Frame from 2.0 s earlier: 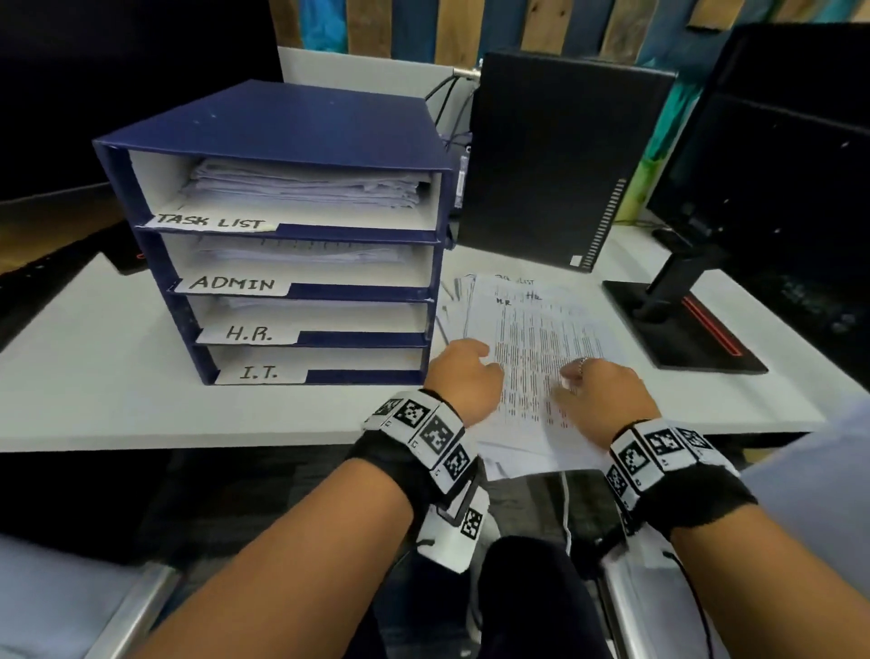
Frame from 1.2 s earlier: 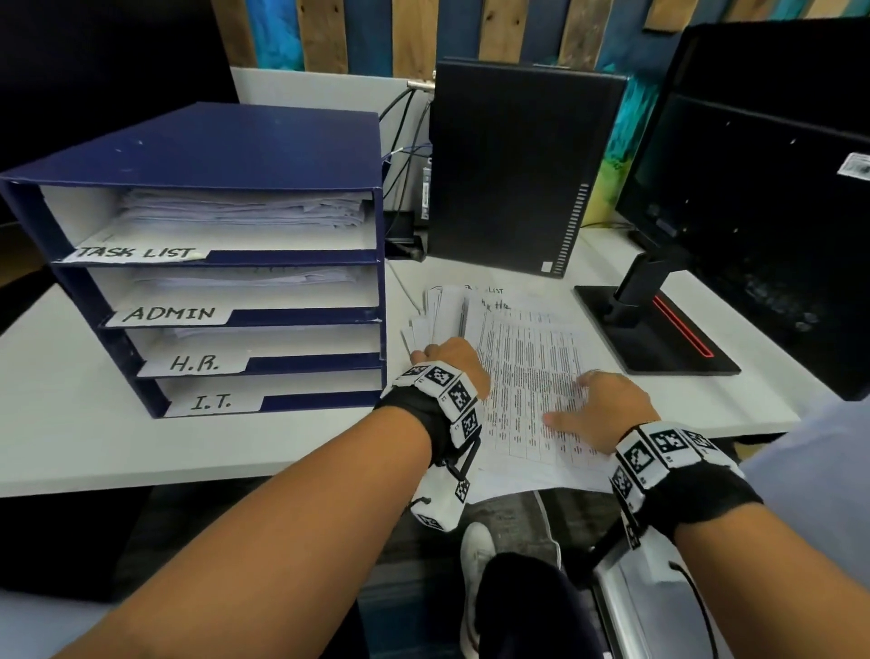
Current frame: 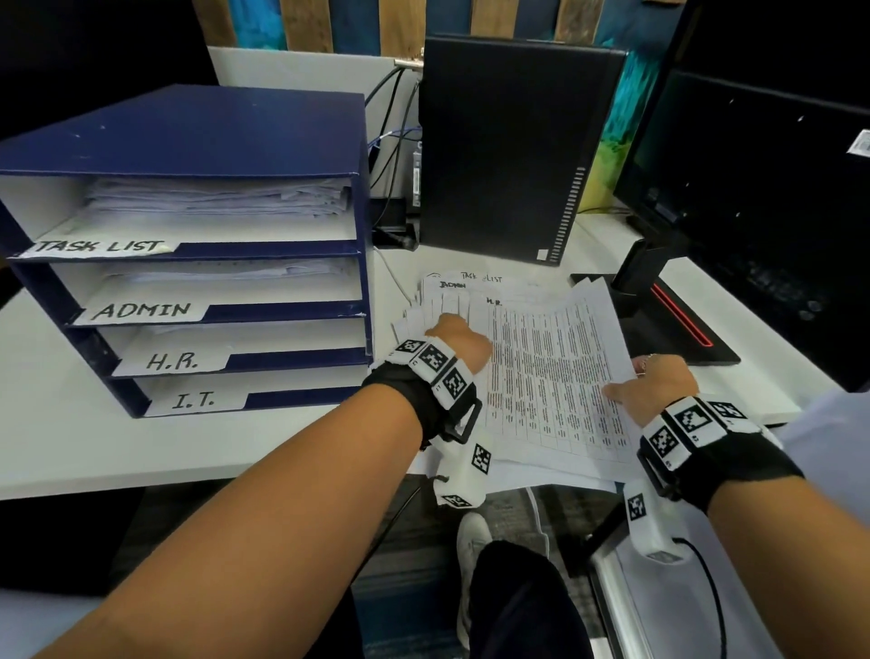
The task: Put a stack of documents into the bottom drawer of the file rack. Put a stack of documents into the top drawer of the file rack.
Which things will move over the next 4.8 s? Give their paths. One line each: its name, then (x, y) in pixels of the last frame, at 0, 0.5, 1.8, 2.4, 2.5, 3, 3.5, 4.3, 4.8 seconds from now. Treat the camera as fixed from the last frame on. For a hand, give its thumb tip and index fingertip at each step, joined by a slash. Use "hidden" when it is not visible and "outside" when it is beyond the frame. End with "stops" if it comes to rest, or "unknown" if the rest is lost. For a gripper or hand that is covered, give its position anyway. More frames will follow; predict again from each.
printed papers headed H.R.: (555, 375) (555, 350) (254, 525) (242, 388) (227, 365) (249, 335) hidden hidden hidden
printed papers headed I.T.: hidden hidden (520, 373) (520, 373) (520, 373) (520, 373) (520, 373) (517, 378) (550, 349)
left hand: (478, 349)/(459, 342) (476, 345)/(479, 328) (139, 462)/(153, 506) (124, 438)/(140, 439) (119, 403)/(136, 404) (155, 349)/(184, 348) (265, 361)/(290, 363) (456, 363)/(449, 349) (508, 400)/(525, 340)
right hand: (606, 392)/(615, 377) (614, 357)/(622, 355) (321, 496)/(321, 477) (317, 354)/(323, 369) (325, 381)/(335, 398) (312, 346)/(331, 334) (409, 367)/(400, 356) (512, 416)/(527, 378) (518, 414)/(532, 384)

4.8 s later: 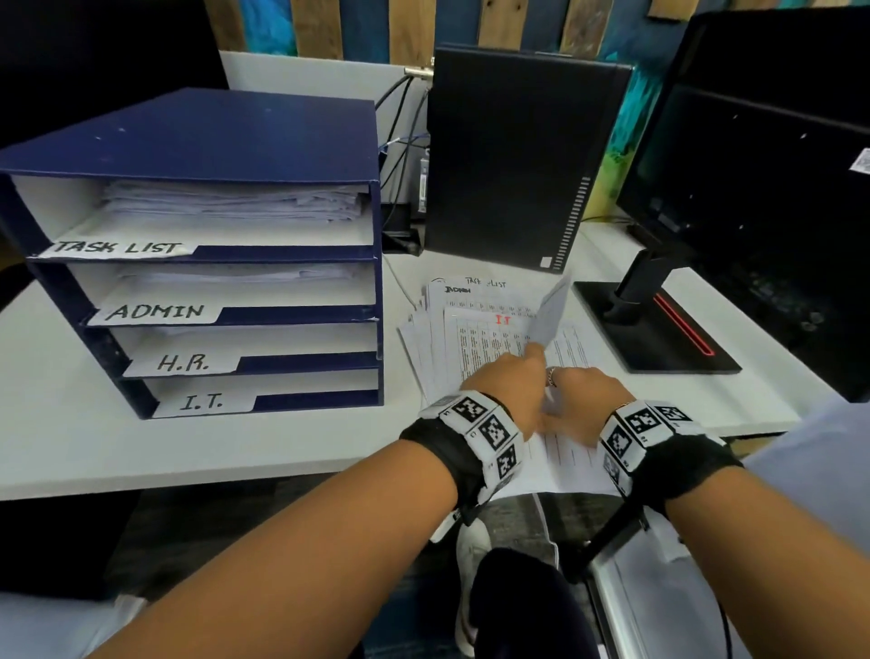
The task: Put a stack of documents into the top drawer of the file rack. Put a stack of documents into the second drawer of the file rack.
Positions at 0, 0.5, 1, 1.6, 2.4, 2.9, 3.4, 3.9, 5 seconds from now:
printed papers headed I.T.: (557, 356) (537, 374) (543, 355) (500, 387) (256, 541) (245, 483) (245, 407) hidden hidden
printed papers headed Admin: hidden hidden hidden hidden (519, 368) (519, 368) (519, 368) (519, 368) (525, 385)
left hand: (516, 405)/(533, 347) (481, 371)/(472, 368) (477, 338)/(478, 323) (410, 349)/(418, 328) (138, 479)/(152, 460) (155, 407)/(142, 426) (152, 401)/(161, 407) (209, 378)/(213, 376) (479, 380)/(472, 392)
right hand: (525, 420)/(538, 390) (520, 419)/(535, 382) (525, 398)/(540, 366) (555, 369)/(560, 357) (350, 518)/(329, 506) (337, 488)/(326, 479) (341, 412)/(339, 419) (325, 379)/(323, 372) (518, 415)/(535, 394)

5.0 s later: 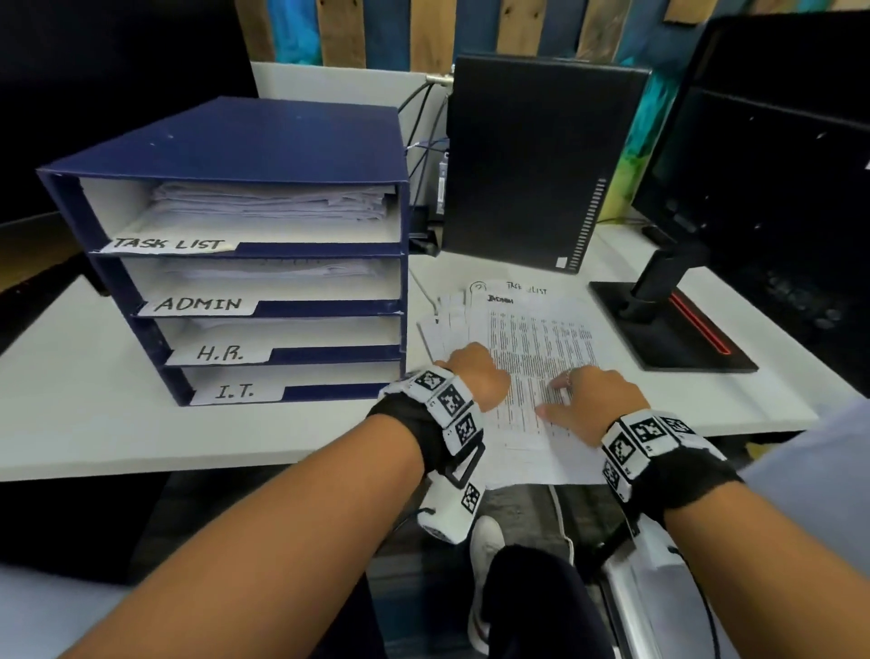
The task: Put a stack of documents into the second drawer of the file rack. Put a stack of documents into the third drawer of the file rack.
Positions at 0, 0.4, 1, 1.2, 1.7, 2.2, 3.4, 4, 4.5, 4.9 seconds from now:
printed papers headed Admin: (541, 380) (549, 363) (550, 314) (545, 302) (379, 461) (291, 396) (312, 330) hidden hidden hidden
printed papers headed 2 Task List: hidden hidden hidden hidden (537, 372) (537, 372) (537, 372) (537, 372) (556, 381) (584, 366)
left hand: (498, 373)/(490, 385) (503, 350)/(501, 335) (479, 331)/(490, 316) (457, 342)/(463, 329) (269, 429)/(289, 443) (176, 343)/(176, 379) (246, 340)/(252, 328) (481, 375)/(483, 366) (513, 367)/(509, 371) (549, 388)/(551, 379)
right hand: (535, 408)/(552, 388) (535, 405)/(552, 386) (593, 333)/(652, 306) (606, 312)/(652, 299) (435, 472)/(432, 443) (360, 449)/(357, 432) (332, 351)/(355, 319) (545, 400)/(547, 404) (536, 418)/(557, 398) (557, 415)/(565, 407)

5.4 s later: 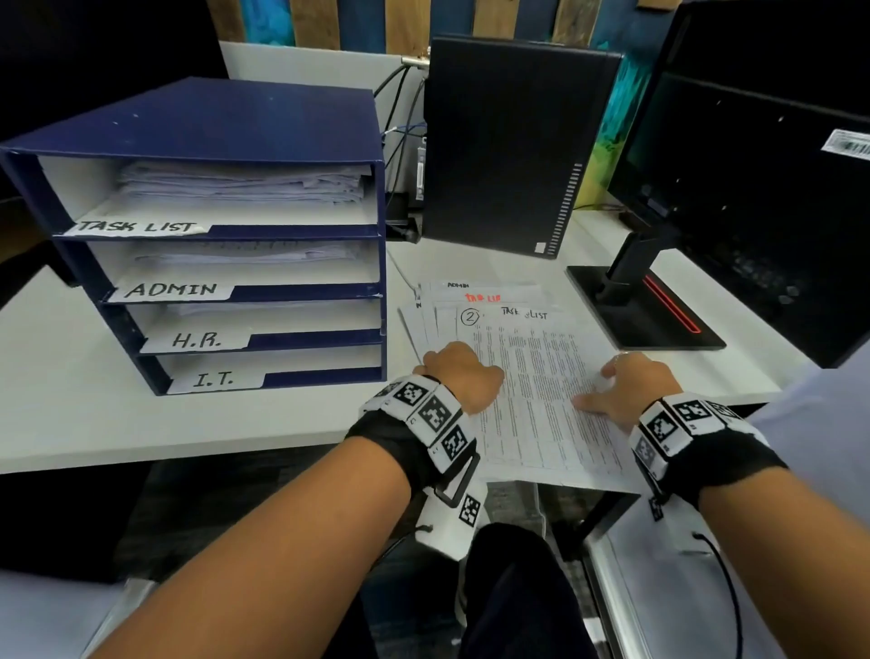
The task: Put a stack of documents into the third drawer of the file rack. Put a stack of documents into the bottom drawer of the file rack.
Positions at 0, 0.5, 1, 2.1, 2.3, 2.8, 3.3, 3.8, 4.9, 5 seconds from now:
printed papers headed 2 Task List: (541, 391) (538, 389) (540, 357) (221, 263) (218, 227) (197, 185) (228, 184) hidden hidden hidden
printed papers with red Task List heading: (489, 302) (489, 302) (489, 302) (489, 302) (489, 302) (489, 302) (489, 302) (489, 302) (540, 322) (535, 323)
left hand: (493, 372)/(472, 384) (470, 370)/(463, 376) (457, 324)/(457, 316) (79, 267)/(104, 287) (104, 284)/(137, 284) (104, 193)/(108, 216) (194, 203)/(203, 214) (434, 331)/(454, 339) (485, 346)/(507, 330) (479, 338)/(501, 328)
right hand: (573, 402)/(608, 379) (595, 372)/(602, 361) (610, 334)/(613, 334) (366, 270)/(350, 290) (360, 219)/(359, 233) (329, 230)/(322, 212) (313, 224)/(311, 208) (530, 337)/(520, 332) (529, 379)/(572, 350) (533, 363)/(578, 339)

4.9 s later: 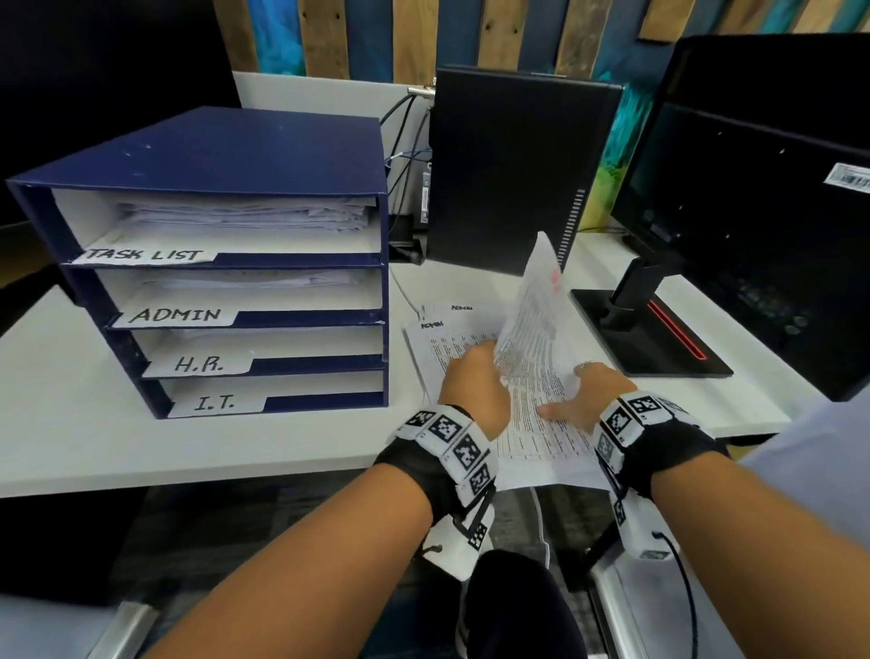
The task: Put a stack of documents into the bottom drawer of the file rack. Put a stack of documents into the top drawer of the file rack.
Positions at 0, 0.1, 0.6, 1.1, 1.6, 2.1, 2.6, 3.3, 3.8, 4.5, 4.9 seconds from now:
printed papers with red Task List heading: (541, 360) (539, 358) (428, 375) (202, 354) (192, 244) (202, 211) (231, 216) hidden hidden hidden hidden
printed papers headed ADMIN in bold: (455, 347) (455, 347) (455, 347) (455, 347) (455, 347) (455, 347) (455, 347) (455, 347) (514, 384) (548, 361) (542, 379)
left hand: (488, 373)/(510, 357) (482, 366)/(504, 355) (328, 360)/(347, 361) (79, 327)/(124, 341) (87, 299)/(118, 290) (151, 225)/(155, 210) (211, 226)/(203, 213) (460, 375)/(452, 372) (480, 371)/(455, 367) (515, 378)/(532, 360) (495, 376)/(505, 358)
right hand: (532, 406)/(576, 376) (536, 390)/(582, 365) (511, 338)/(516, 317) (327, 386)/(325, 376) (339, 246)/(334, 259) (331, 215)/(333, 207) (293, 249)/(302, 212) (493, 415)/(513, 395) (494, 417)/(526, 403) (531, 417)/(540, 421) (528, 416)/(546, 384)

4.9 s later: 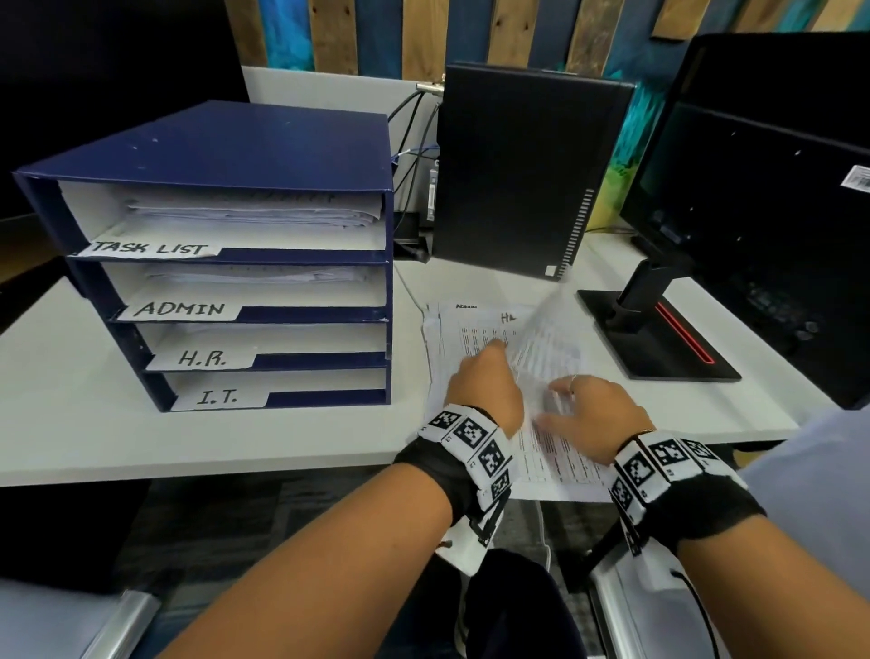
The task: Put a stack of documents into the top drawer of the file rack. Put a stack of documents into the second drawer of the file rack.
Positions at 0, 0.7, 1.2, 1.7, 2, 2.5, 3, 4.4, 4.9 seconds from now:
printed papers headed ADMIN in bold: (546, 380) (356, 428) (255, 376) (226, 282) (253, 282) hidden hidden hidden hidden
printed papers headed HR: (487, 340) (487, 340) (487, 340) (487, 340) (487, 340) (487, 340) (487, 340) (539, 381) (539, 380)
left hand: (498, 376)/(509, 358) (247, 386)/(269, 396) (119, 345)/(136, 368) (126, 291)/(136, 300) (162, 291)/(175, 288) (278, 289)/(291, 295) (478, 387)/(469, 383) (495, 371)/(464, 330) (486, 361)/(475, 359)
right hand: (532, 417)/(550, 385) (452, 377)/(450, 363) (361, 400)/(351, 417) (341, 305)/(344, 291) (336, 291)/(352, 275) (433, 324)/(412, 319) (527, 411)/(538, 382) (526, 420)/(541, 390) (524, 417)/(538, 387)

